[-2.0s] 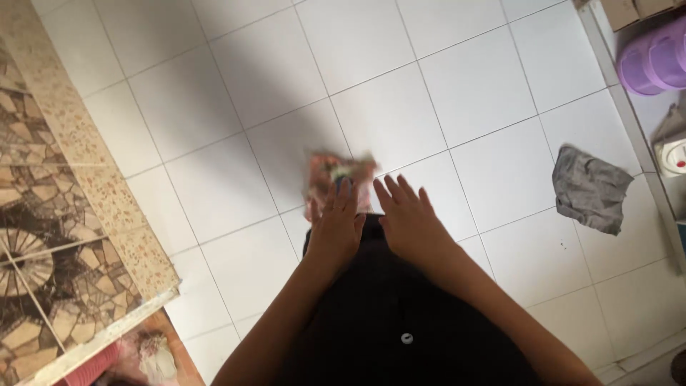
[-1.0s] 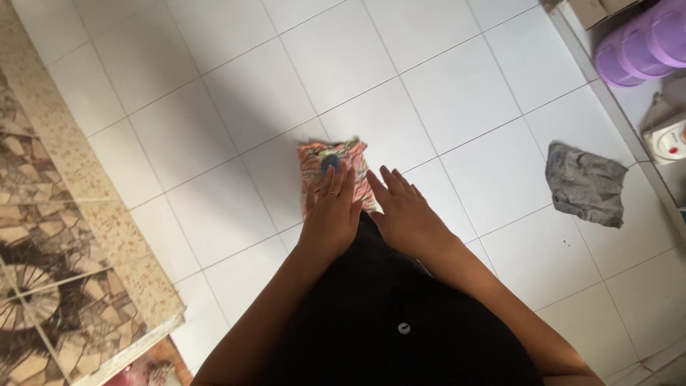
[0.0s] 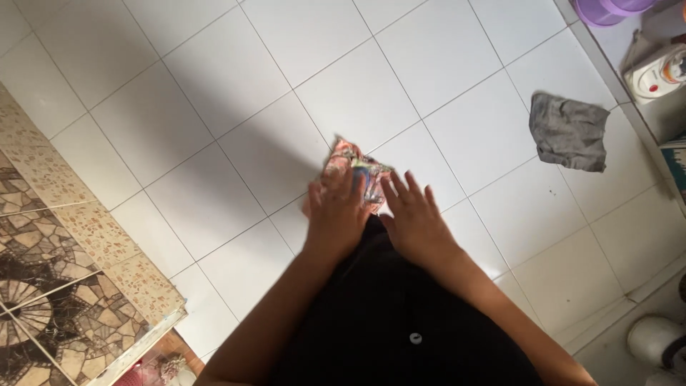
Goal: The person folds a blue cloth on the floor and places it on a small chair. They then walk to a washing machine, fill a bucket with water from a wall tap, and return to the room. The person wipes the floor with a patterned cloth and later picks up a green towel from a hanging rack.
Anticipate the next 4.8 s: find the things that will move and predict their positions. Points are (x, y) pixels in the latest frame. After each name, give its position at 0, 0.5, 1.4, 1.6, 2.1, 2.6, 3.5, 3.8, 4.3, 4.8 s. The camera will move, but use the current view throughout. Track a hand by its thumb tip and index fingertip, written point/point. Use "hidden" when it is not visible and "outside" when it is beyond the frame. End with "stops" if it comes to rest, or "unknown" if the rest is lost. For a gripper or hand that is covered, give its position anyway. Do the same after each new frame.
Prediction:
left hand: (368, 206)/(362, 170) (373, 208)/(364, 171) (301, 204)/(286, 172) (282, 189)/(263, 160) (290, 155)/(266, 123) (313, 170)/(289, 137) (316, 188)/(290, 157) (336, 187)/(312, 154) (343, 198)/(326, 162) (289, 150)/(267, 126)
right hand: (384, 219)/(384, 178) (383, 222)/(386, 181) (343, 203)/(343, 168) (337, 194)/(337, 156) (332, 165)/(338, 127) (339, 184)/(345, 147) (339, 200)/(342, 163) (351, 209)/(355, 173) (353, 226)/(349, 184) (323, 198)/(307, 150)

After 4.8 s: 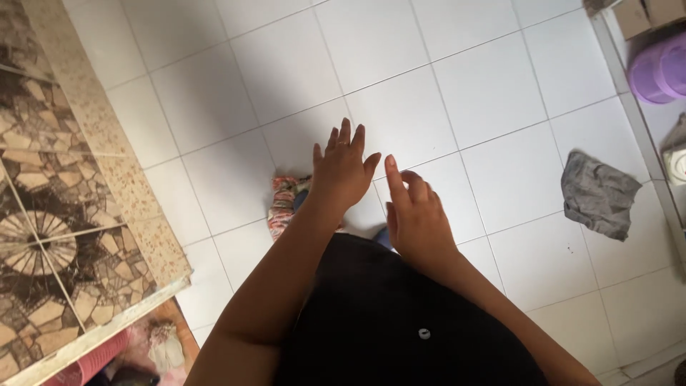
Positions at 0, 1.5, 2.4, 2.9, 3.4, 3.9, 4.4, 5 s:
left hand: (376, 155)/(357, 130) outside outside outside outside outside outside outside
right hand: (394, 206)/(395, 159) outside outside outside outside outside outside outside

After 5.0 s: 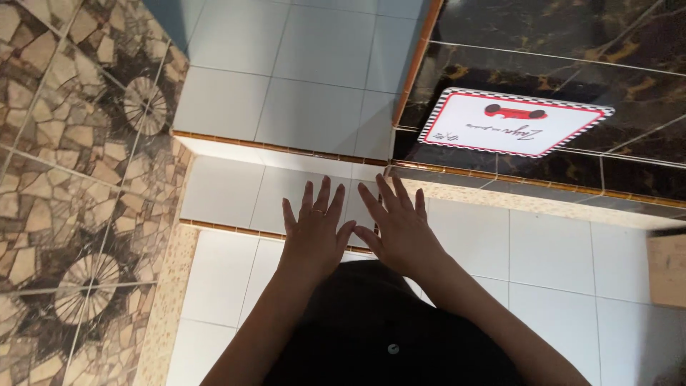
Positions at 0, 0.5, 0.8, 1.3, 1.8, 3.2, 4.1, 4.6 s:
left hand: (351, 222)/(339, 189) (322, 286)/(287, 262) outside outside outside outside outside/(579, 377) (595, 375)/(576, 357)
right hand: (355, 230)/(360, 189) (330, 279)/(309, 238) (312, 375)/(266, 355) outside outside outside outside (605, 380)/(581, 368)

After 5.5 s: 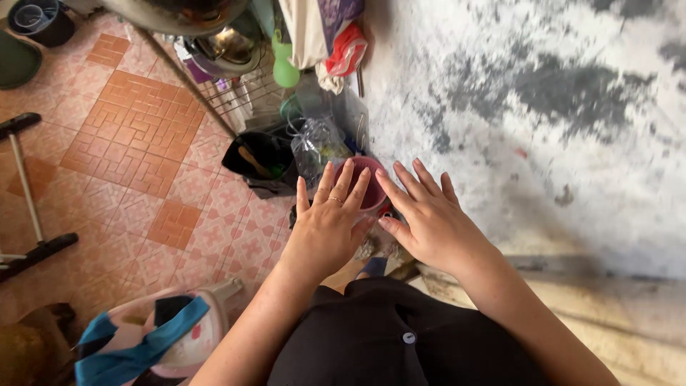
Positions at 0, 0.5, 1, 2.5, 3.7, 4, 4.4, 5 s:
left hand: (370, 222)/(366, 172) (394, 162)/(387, 129) (365, 165)/(349, 132) outside outside outside outside outside
right hand: (381, 221)/(377, 171) (394, 165)/(387, 122) (364, 173)/(345, 127) outside outside outside outside outside

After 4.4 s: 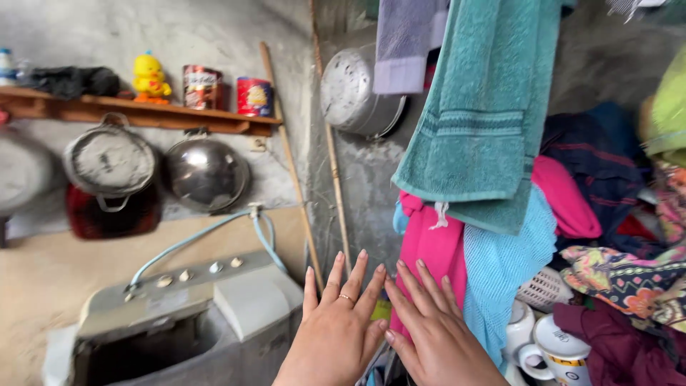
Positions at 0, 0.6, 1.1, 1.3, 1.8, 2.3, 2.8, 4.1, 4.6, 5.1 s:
teal green towel: (485, 107) (485, 107) (485, 107) (485, 107) (466, 123) (473, 149) (472, 164) (421, 306) outside hidden
left hand: (385, 325)/(378, 272) (379, 272)/(381, 225) (394, 232)/(391, 181) (392, 233)/(391, 189) (392, 237)/(392, 194) (417, 247)/(404, 190) (448, 286)/(417, 204) outside/(305, 373) outside unknown
right hand: (388, 338)/(389, 283) (388, 287)/(393, 236) (422, 171)/(506, 120) (414, 186)/(481, 131) (469, 196)/(476, 158) (466, 275)/(480, 240) (461, 314)/(467, 292) (428, 245)/(421, 238) outside unknown

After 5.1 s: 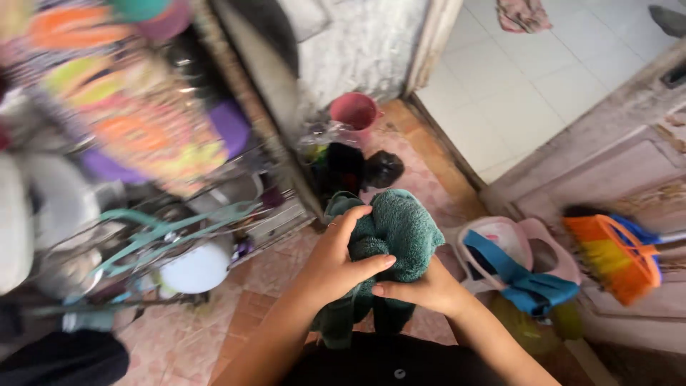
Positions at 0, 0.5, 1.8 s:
teal green towel: (384, 255) (486, 49) outside
left hand: (385, 264)/(369, 212) (473, 110)/(457, 64) outside
right hand: (379, 293)/(376, 253) (452, 123)/(453, 106) outside

